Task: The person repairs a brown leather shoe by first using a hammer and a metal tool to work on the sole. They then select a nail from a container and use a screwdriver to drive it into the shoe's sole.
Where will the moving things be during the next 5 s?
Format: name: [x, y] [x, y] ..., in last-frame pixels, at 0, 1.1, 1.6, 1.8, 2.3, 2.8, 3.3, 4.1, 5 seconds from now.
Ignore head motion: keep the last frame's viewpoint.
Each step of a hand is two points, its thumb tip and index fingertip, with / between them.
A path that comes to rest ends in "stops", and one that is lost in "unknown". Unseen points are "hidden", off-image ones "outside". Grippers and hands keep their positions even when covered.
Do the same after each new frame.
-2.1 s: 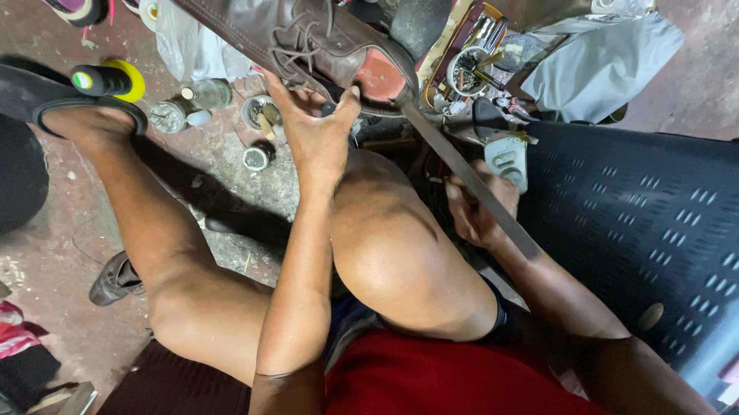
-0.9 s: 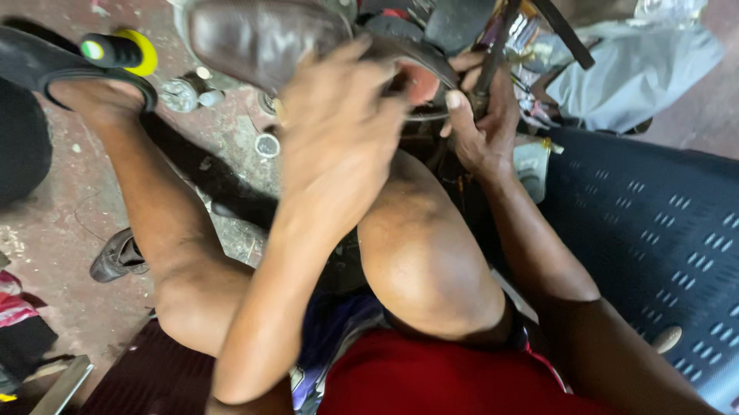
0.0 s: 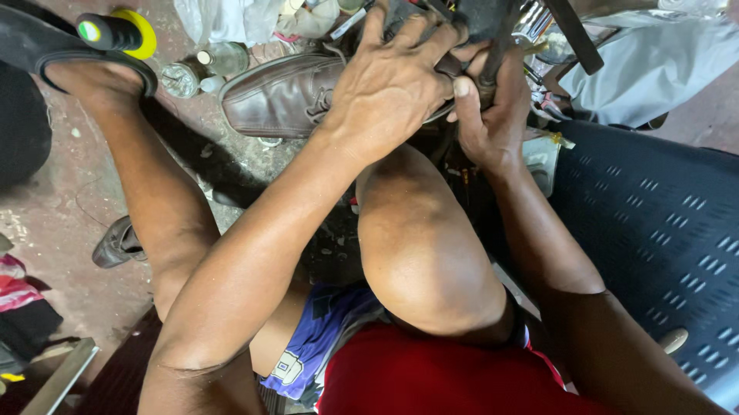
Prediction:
brown leather lace-up shoe: [318, 92] [303, 97] [309, 131] [304, 142] [301, 136] [300, 141] [286, 134] [278, 139] [300, 125]
T-shaped metal cobbler's hammer: [499, 48] [505, 43] [549, 40] [549, 163] [513, 159] [478, 151] [498, 171] [487, 53] [487, 32]
left hand: [452, 93]/[444, 94] [396, 104]/[404, 38] [430, 72]/[383, 49] [431, 73]/[382, 60] [410, 73]/[383, 51] [391, 71]/[384, 43] [391, 68]/[376, 27] [407, 68]/[357, 23] [433, 73]/[372, 53]
right hand: [461, 76]/[470, 66] [471, 77]/[475, 65] [503, 84]/[501, 75] [517, 185]/[508, 175] [494, 187]/[497, 173] [466, 179]/[473, 166] [482, 201]/[488, 180] [469, 52]/[461, 58] [454, 71]/[463, 71]

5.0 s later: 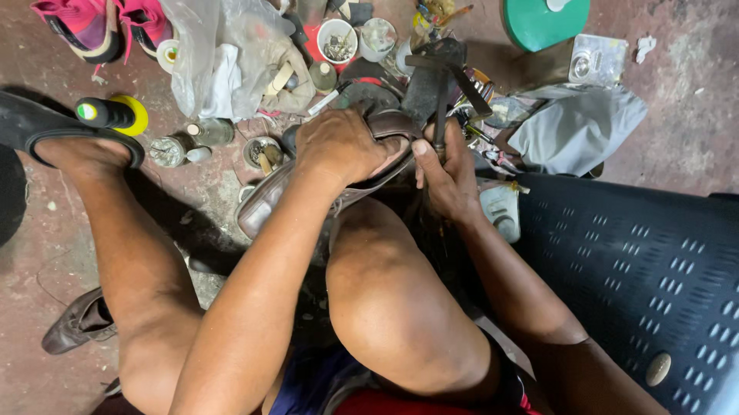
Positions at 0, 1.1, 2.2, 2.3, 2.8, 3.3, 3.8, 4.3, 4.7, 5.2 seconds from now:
brown leather lace-up shoe: [294, 184] [283, 179] [284, 181] [286, 180] [284, 184] [289, 184] [287, 178] [291, 179] [226, 257] outside
T-shaped metal cobbler's hammer: [440, 115] [465, 213] [482, 228] [467, 216] [464, 137] [437, 121] [476, 167] [456, 208] [457, 167] [348, 329]
left hand: [403, 144]/[353, 130] [388, 127]/[345, 136] [391, 125]/[343, 126] [390, 128]/[344, 130] [398, 128]/[344, 122] [401, 143]/[347, 131] [394, 144]/[349, 126] [396, 138]/[350, 136] [352, 211]/[306, 162] outside/[215, 361]
right hand: [419, 142]/[425, 143] [461, 238]/[459, 212] [459, 242]/[454, 229] [440, 234]/[433, 213] [436, 158]/[440, 158] [417, 142]/[420, 142] [458, 198]/[450, 198] [453, 229]/[446, 224] [444, 219]/[437, 181] outside/[355, 315]

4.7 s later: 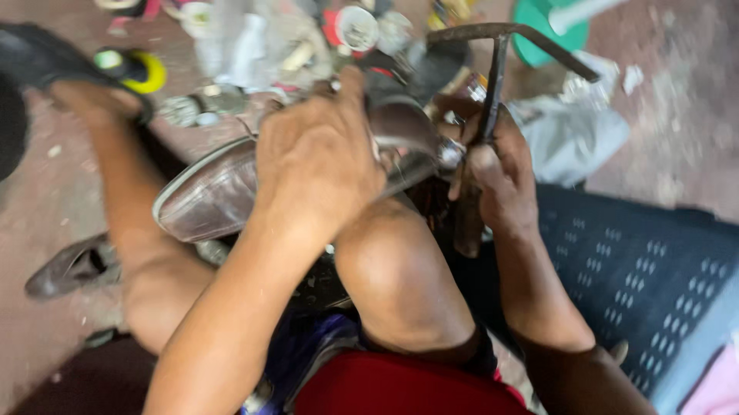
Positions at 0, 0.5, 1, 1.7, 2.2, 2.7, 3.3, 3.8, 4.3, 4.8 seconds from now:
brown leather lace-up shoe: [256, 175] [159, 378] outside outside outside outside outside [287, 377] [313, 141] [342, 128]
T-shaped metal cobbler's hammer: [490, 110] [393, 215] [329, 235] [313, 251] [328, 252] [330, 242] [351, 240] [485, 174] [572, 166] [468, 139]
left hand: [381, 148]/[344, 96] [334, 312]/[265, 231] outside/[308, 402] [342, 350]/[333, 334] [355, 350]/[340, 333] [346, 343]/[338, 328] outside/[244, 365] [309, 398]/[265, 282] [335, 130]/[320, 56] [362, 125]/[346, 61]
right hand: [473, 154]/[465, 129] [394, 318]/[388, 223] [370, 297]/[344, 249] [349, 320]/[318, 260] [352, 328]/[332, 267] [357, 321]/[333, 255] [383, 314]/[355, 247] [470, 223]/[449, 172] [509, 216]/[528, 191] [461, 185]/[479, 151]

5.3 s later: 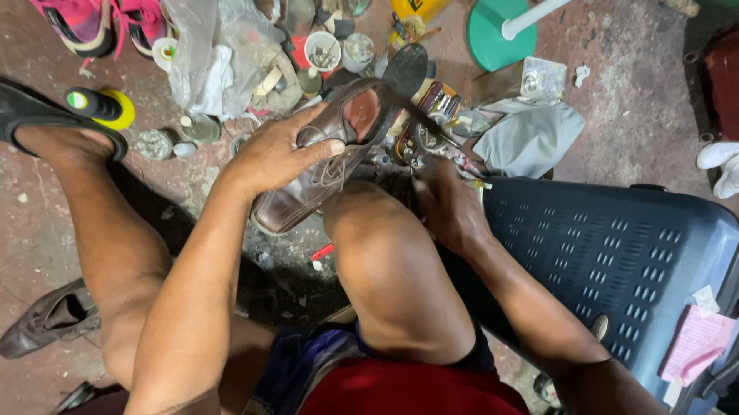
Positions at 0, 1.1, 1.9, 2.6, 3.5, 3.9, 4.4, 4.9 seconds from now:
brown leather lace-up shoe: [326, 158] [309, 167] [348, 370] [367, 341] [376, 331] [374, 334] [361, 372] [340, 319]
T-shaped metal cobbler's hammer: [425, 150] [483, 114] [371, 189] [350, 227] [367, 217] [374, 218] [388, 207] [407, 174]
left hand: [339, 152]/[322, 104] [331, 169]/[310, 97] [369, 395]/[337, 291] [380, 372]/[371, 366] [375, 354]/[376, 339] [379, 359]/[367, 361] outside [418, 371]/[393, 346]
right hand: [420, 186]/[430, 168] [446, 156]/[451, 145] [464, 236]/[365, 230] [397, 316]/[341, 248] [413, 323]/[355, 248] [415, 319]/[360, 250] [443, 256]/[372, 244] [443, 225]/[384, 209]

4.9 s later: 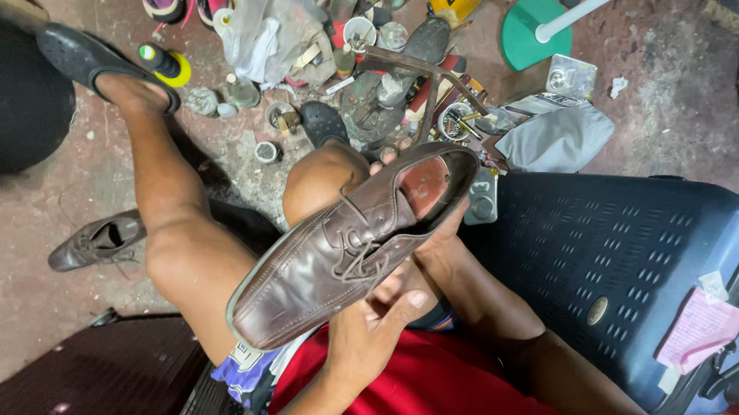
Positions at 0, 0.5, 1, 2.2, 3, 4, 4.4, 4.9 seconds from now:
brown leather lace-up shoe: [352, 242] [322, 216] [303, 130] [347, 101] [346, 102] [342, 106] stops
T-shaped metal cobbler's hammer: [430, 115] [454, 90] [554, 112] [463, 134] [477, 132] [462, 144] [454, 139] [464, 139]
left hand: [418, 298]/[398, 276] [287, 265]/[333, 213] [304, 146]/[313, 136] [334, 106]/[336, 102] [336, 108]/[331, 96] [333, 112]/[340, 105] [332, 115]/[340, 110] [336, 118]/[332, 109]
right hand: [458, 166]/[406, 149] [474, 175]/[416, 131] [516, 147]/[507, 138] [460, 166]/[471, 148] [467, 158]/[477, 139] [457, 172]/[468, 155] [448, 162]/[456, 139] [456, 165]/[467, 147]

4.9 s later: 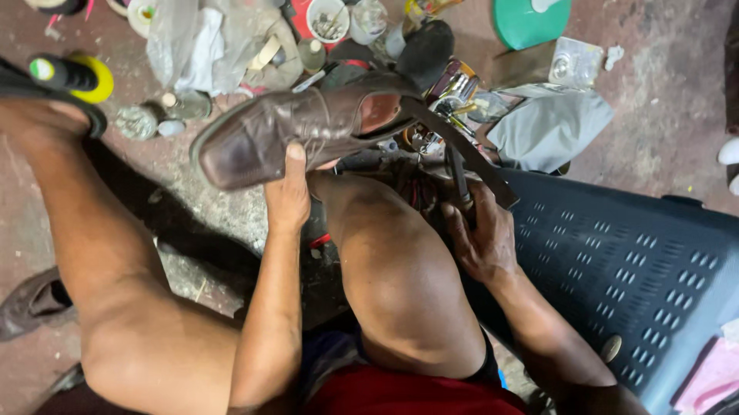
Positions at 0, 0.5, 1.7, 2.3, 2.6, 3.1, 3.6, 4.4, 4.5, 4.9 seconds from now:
brown leather lace-up shoe: [304, 127] [310, 134] outside [9, 294] [41, 262] [94, 238] [104, 244] [131, 259] [135, 259] [93, 257]
T-shaped metal cobbler's hammer: [457, 175] [450, 173] [276, 305] hidden hidden hidden hidden hidden hidden hidden
left hand: [298, 146]/[291, 127] [300, 156]/[296, 130] outside/[56, 409] [25, 346]/[44, 265] [26, 329]/[28, 257] [139, 250]/[34, 289] [115, 257]/[26, 294] [124, 268]/[59, 266] [124, 268]/[64, 259] [68, 317]/[47, 255]
right hand: [448, 207]/[460, 183] [450, 212]/[461, 188] [300, 384]/[277, 307] [404, 228]/[414, 220] [380, 245]/[386, 234] [362, 239]/[359, 235] [417, 224]/[421, 221] [405, 246]/[416, 241] [400, 243]/[411, 238] [396, 239]/[407, 227]

